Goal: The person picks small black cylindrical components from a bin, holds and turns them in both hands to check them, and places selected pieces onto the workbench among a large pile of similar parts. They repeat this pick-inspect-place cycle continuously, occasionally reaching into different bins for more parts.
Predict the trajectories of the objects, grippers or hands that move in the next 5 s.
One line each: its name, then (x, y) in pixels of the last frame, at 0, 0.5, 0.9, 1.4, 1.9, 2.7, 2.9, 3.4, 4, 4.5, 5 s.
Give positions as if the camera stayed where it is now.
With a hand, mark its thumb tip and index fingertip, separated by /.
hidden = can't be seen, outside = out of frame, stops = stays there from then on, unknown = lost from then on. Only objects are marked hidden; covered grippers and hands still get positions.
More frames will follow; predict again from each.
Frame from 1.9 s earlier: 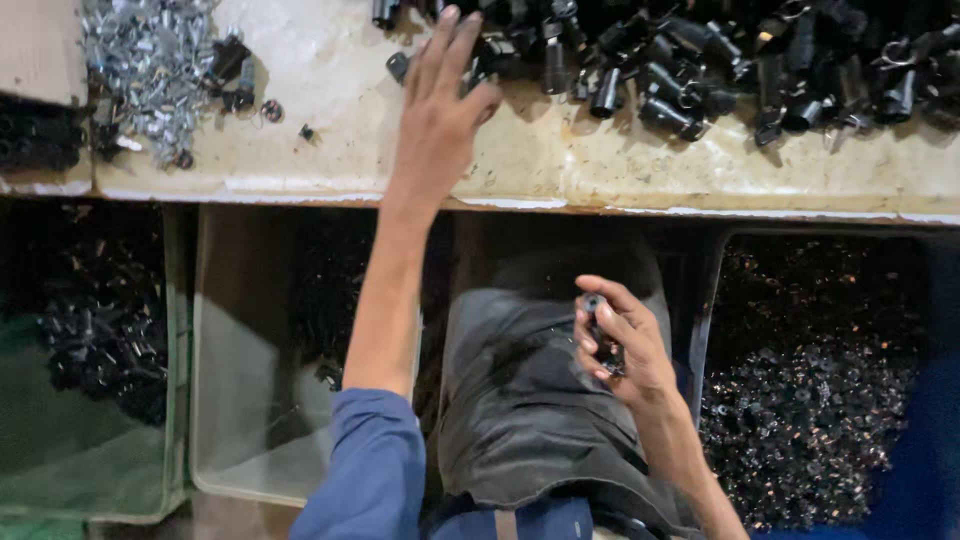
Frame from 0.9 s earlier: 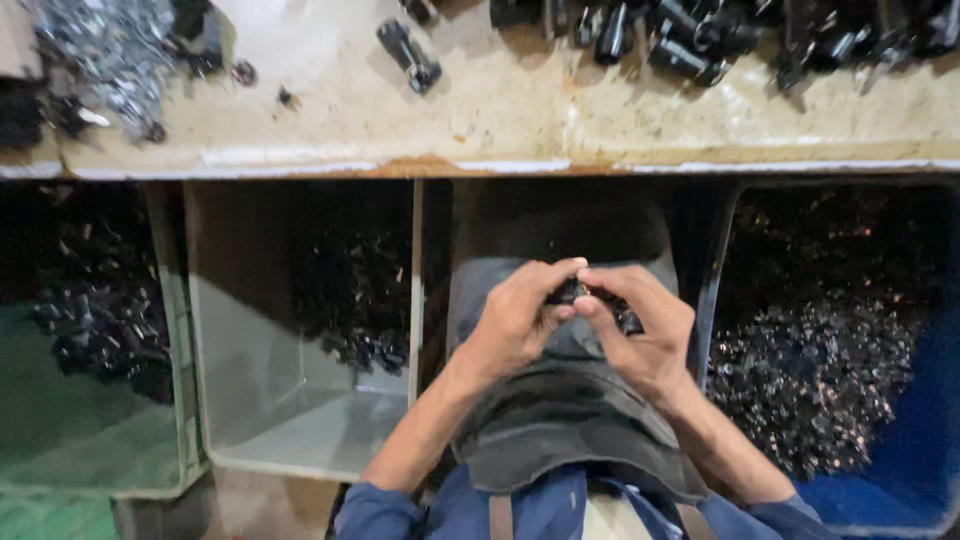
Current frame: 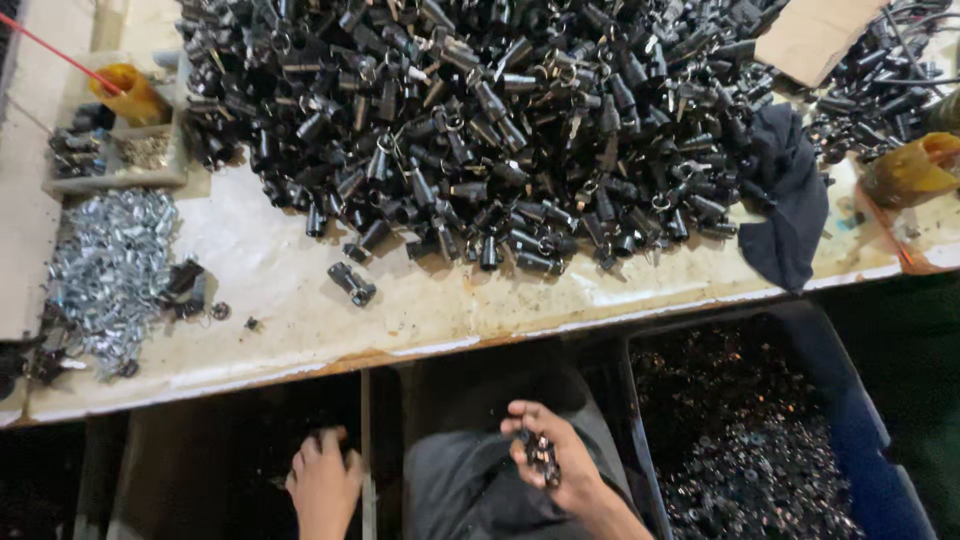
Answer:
black lock barrel: (351, 283) (351, 294) (415, 391) (467, 423) (480, 440) (503, 456) (494, 452) hidden hidden hidden hidden
left hand: (345, 431)/(345, 424) (367, 292)/(346, 260) (412, 397)/(416, 342) (466, 437)/(473, 402) (487, 450)/(484, 418) (508, 472)/(512, 421) (497, 465)/(501, 420) (350, 439)/(366, 448) (388, 409)/(393, 398) (424, 249)/(398, 225) (428, 270)/(407, 260)
right hand: (531, 407)/(513, 403) (540, 414)/(519, 404) (538, 420)/(527, 406) (540, 414)/(534, 398) (535, 436)/(532, 427) (519, 461)/(521, 444) (506, 450)/(507, 440) (533, 410)/(509, 411) (535, 412)/(515, 410) (535, 418)/(522, 407) (526, 420)/(516, 414)

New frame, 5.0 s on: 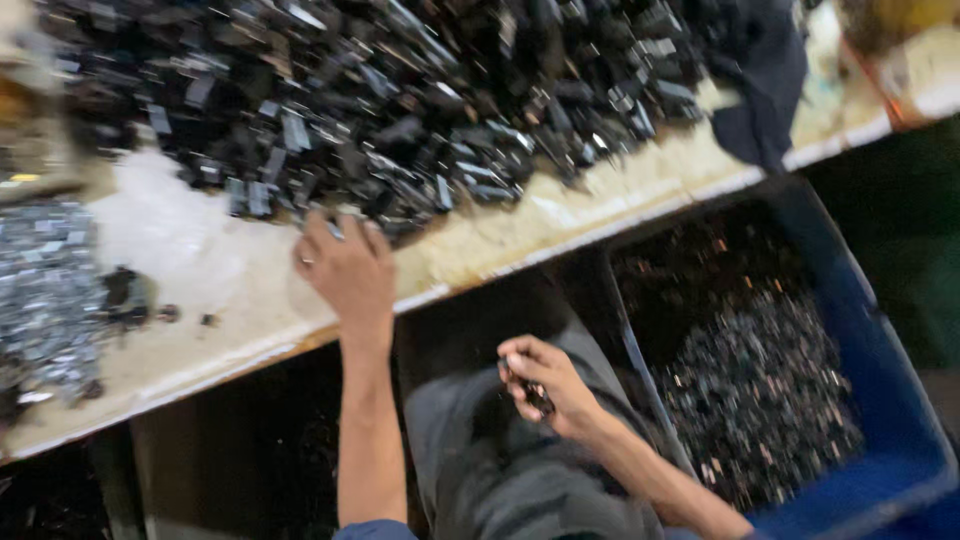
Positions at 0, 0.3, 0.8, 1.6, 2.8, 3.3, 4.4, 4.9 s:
black lock barrel: hidden (370, 258) (479, 383) (487, 389) hidden hidden hidden hidden
black lock barrel: hidden hidden (345, 279) (345, 279) (319, 298) (433, 387) hidden hidden
black lock barrel: hidden (417, 248) (417, 248) (417, 248) (417, 248) (417, 248) (417, 248) (360, 280)
handful of small black contact discs: (533, 391) (549, 407) (547, 384) (528, 384) (544, 378) (510, 362) (530, 394) (546, 386)
left hand: (374, 220)/(349, 213) (388, 261)/(357, 248) (471, 389)/(492, 366) (496, 392)/(493, 354) (338, 307)/(315, 267) (445, 390)/(436, 354) (394, 357)/(399, 344) (380, 275)/(330, 257)
right hand: (508, 352)/(498, 347) (523, 365)/(513, 358) (547, 344)/(521, 340) (498, 382)/(498, 372) (532, 348)/(517, 337) (482, 362)/(483, 352) (504, 356)/(494, 362) (524, 357)/(515, 342)

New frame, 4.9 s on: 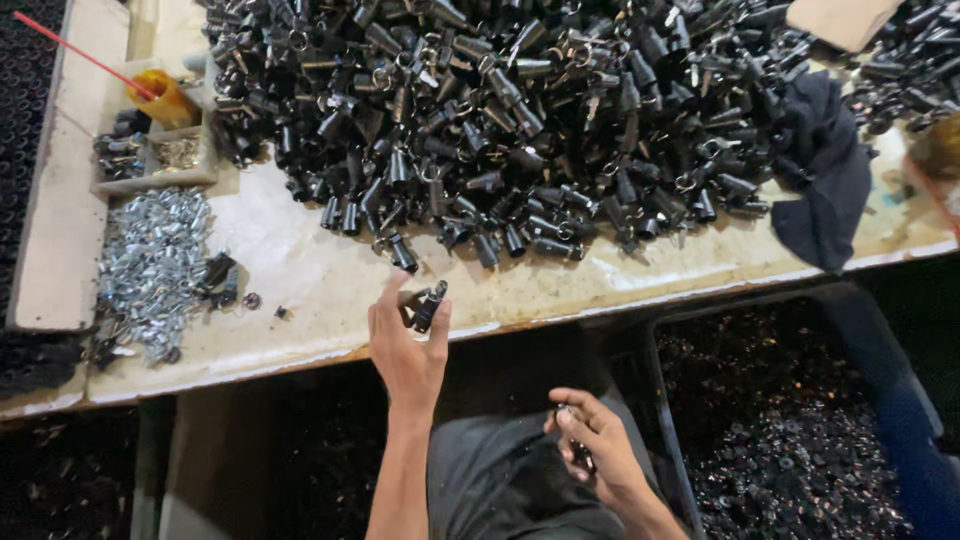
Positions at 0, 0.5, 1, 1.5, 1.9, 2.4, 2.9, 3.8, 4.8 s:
black lock barrel: (429, 307) (453, 418) (505, 438) (502, 438) hidden hidden hidden hidden hidden
black lock barrel: (402, 253) (402, 253) (402, 253) (402, 253) (402, 253) (400, 292) (453, 389) (503, 438) hidden
black lock barrel: (486, 251) (486, 251) (486, 251) (486, 251) (486, 251) (486, 251) (486, 251) (486, 251) (462, 280)
handful of small black contact discs: (579, 449) (584, 417) (556, 439) (549, 450) (552, 445) (572, 440) (580, 431) (553, 442) (580, 431)
left hand: (446, 306)/(407, 282) (467, 449)/(466, 403) (511, 452)/(509, 402) (495, 439)/(495, 430) (411, 378)/(417, 370) (413, 302)/(401, 283) (479, 400)/(463, 366) (500, 438)/(501, 429) (467, 295)/(449, 277)
right hand: (562, 414)/(553, 398) (577, 380)/(573, 377) (523, 435)/(527, 423) (521, 419)/(514, 423) (538, 395)/(524, 400) (558, 404)/(547, 394) (574, 395)/(565, 377) (520, 435)/(516, 441) (570, 394)/(557, 384)

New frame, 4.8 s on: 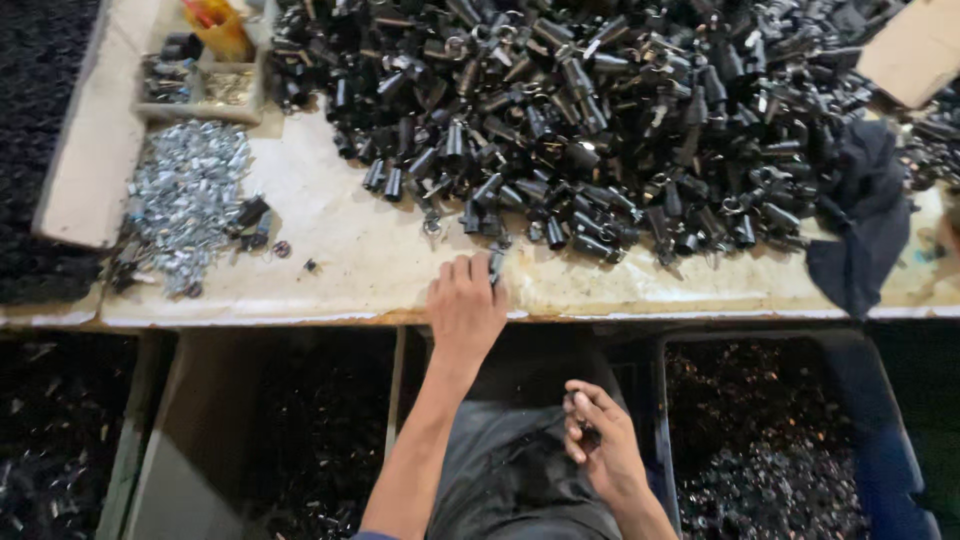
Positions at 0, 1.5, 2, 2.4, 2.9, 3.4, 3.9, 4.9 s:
black lock barrel: (495, 266) (503, 432) (483, 426) hidden hidden hidden hidden hidden
black lock barrel: hidden hidden hidden hidden hidden (545, 368) (497, 408) hidden
handful of small black contact discs: (585, 432) (538, 418) (534, 434) (563, 416) (558, 421) (577, 413) (580, 407) (565, 435)
left hand: (499, 282)/(485, 260) (493, 423)/(500, 387) (496, 408)/(501, 394) (420, 320)/(420, 305) (486, 263)/(469, 236) (530, 368)/(563, 360) (505, 422)/(504, 391) (420, 356)/(420, 347)
right hand: (581, 395)/(568, 384) (509, 407)/(509, 403) (511, 381)/(510, 386) (541, 362)/(526, 366) (561, 387)/(548, 378) (576, 376)/(569, 356) (549, 405)/(550, 388) (562, 397)/(551, 402)

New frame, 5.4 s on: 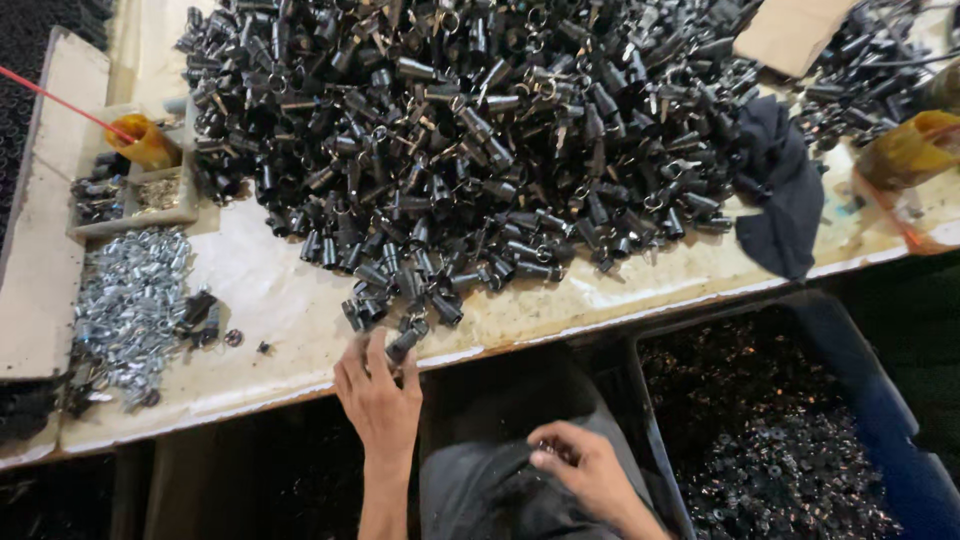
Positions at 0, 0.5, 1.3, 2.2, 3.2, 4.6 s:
black lock barrel: (402, 345) (496, 398) (515, 469) hidden hidden hidden
black lock barrel: hidden (398, 321) (398, 321) (421, 310) (483, 437) (519, 462)
handful of small black contact discs: (558, 450) (578, 431) (556, 464) hidden hidden hidden
left hand: (410, 356)/(387, 333) (524, 414)/(500, 380) (522, 471)/(516, 435) (452, 304)/(430, 292) (499, 439)/(494, 420) (537, 464)/(532, 441)
right hand: (530, 454)/(529, 438) (578, 427)/(569, 410) (525, 456)/(518, 445) (663, 444)/(678, 434) (648, 408)/(669, 401) (550, 458)/(544, 437)

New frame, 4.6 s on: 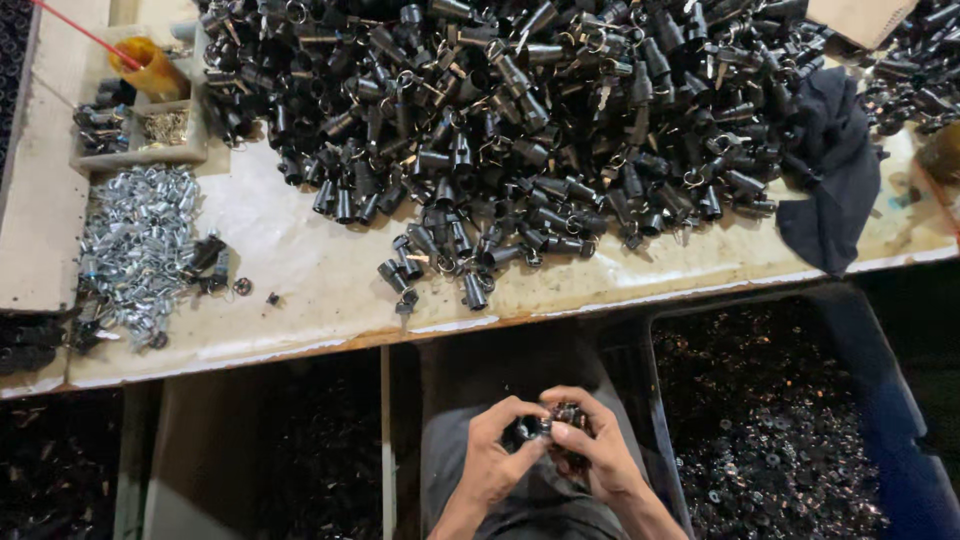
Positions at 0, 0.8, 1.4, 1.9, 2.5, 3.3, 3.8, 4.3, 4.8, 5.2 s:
black lock barrel: (525, 430) (512, 429) (518, 436) (507, 444) (474, 432) hidden hidden hidden hidden hidden
black lock barrel: (394, 278) (394, 278) (394, 278) (394, 278) (394, 278) (394, 278) (398, 285) (472, 430) (503, 464) (509, 459)
handful of small black contact discs: (569, 424) (572, 419) (554, 430) (546, 439) (530, 441) (527, 443) (516, 459) (535, 439) (551, 458) (545, 450)
left hand: (544, 435)/(541, 412) (544, 422)/(537, 401) (520, 443)/(521, 393) (510, 448)/(507, 416) (456, 417)/(466, 421) (412, 422)/(431, 429) (414, 290)/(375, 258) (488, 435)/(481, 404) (516, 469)/(508, 436) (519, 469)/(503, 414)
right hand: (558, 430)/(553, 408) (553, 417)/(557, 403) (525, 433)/(527, 418) (524, 430)/(520, 423) (502, 443)/(501, 433) (505, 417)/(496, 411) (491, 442)/(477, 434) (546, 421)/(525, 411) (526, 462)/(528, 448) (513, 450)/(509, 438)

